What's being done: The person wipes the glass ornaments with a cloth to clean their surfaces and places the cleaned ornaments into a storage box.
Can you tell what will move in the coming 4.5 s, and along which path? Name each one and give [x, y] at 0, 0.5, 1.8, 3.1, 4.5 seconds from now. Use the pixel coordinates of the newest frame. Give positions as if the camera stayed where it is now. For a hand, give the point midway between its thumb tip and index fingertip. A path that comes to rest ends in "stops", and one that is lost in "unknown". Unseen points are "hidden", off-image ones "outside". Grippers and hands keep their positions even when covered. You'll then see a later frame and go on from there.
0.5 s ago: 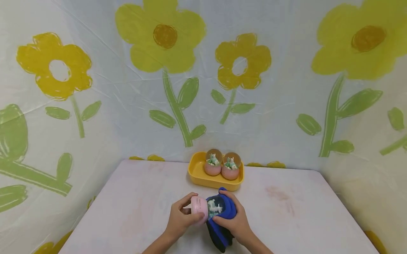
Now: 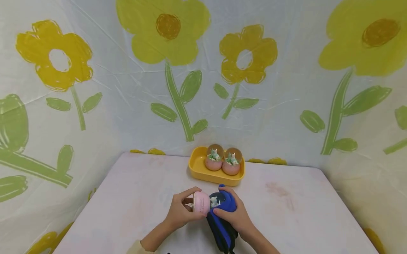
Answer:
glass snow globe with pink base: [209, 202] [208, 201] [210, 199] [211, 193] [203, 200]
blue and black cleaning cloth: [223, 219] [224, 208] [224, 217] [224, 206] [230, 195]
left hand: [210, 201] [210, 194] [212, 198] [213, 192] [211, 195]
right hand: [223, 197] [224, 200] [224, 196] [234, 184] [236, 180]

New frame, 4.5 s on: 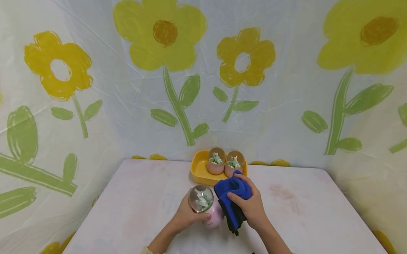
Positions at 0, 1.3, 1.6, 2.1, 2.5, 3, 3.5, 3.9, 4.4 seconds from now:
glass snow globe with pink base: [205, 205] [206, 195] [205, 196] [205, 200] stops
blue and black cleaning cloth: [232, 200] [222, 213] [223, 211] [222, 212] [223, 220] [223, 208] [224, 219] [221, 208] [224, 216]
right hand: [238, 184] [227, 189] [224, 191] [223, 196] [225, 191] [221, 200] [226, 193] [219, 200] [224, 195]

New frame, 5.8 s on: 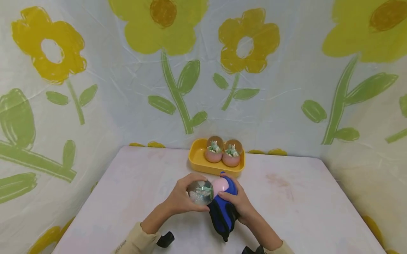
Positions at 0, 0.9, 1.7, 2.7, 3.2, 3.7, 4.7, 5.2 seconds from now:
glass snow globe with pink base: [207, 190] [206, 192] [203, 185] [200, 150] [201, 149] [200, 152] [201, 155] [201, 158]
blue and black cleaning cloth: [224, 208] [224, 206] [226, 200] [235, 203] [242, 201] [246, 199] [276, 180] [274, 173]
left hand: [214, 194] [214, 193] [208, 182] [208, 145] [209, 144] [208, 148] [207, 151] [202, 149]
right hand: [226, 182] [224, 188] [229, 184] [239, 187] [246, 186] [250, 184] [272, 169] [268, 164]

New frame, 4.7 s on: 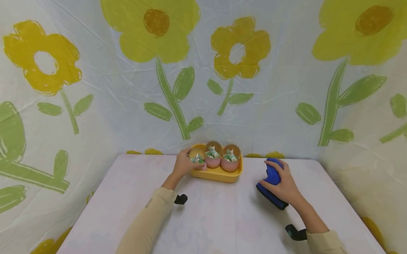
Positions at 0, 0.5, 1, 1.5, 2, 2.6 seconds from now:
blue and black cleaning cloth: [273, 183] [271, 176] [269, 176] stops
left hand: [204, 156] [199, 154] [193, 160] [194, 165] stops
right hand: [269, 172] [265, 167] [260, 167] [258, 167] stops

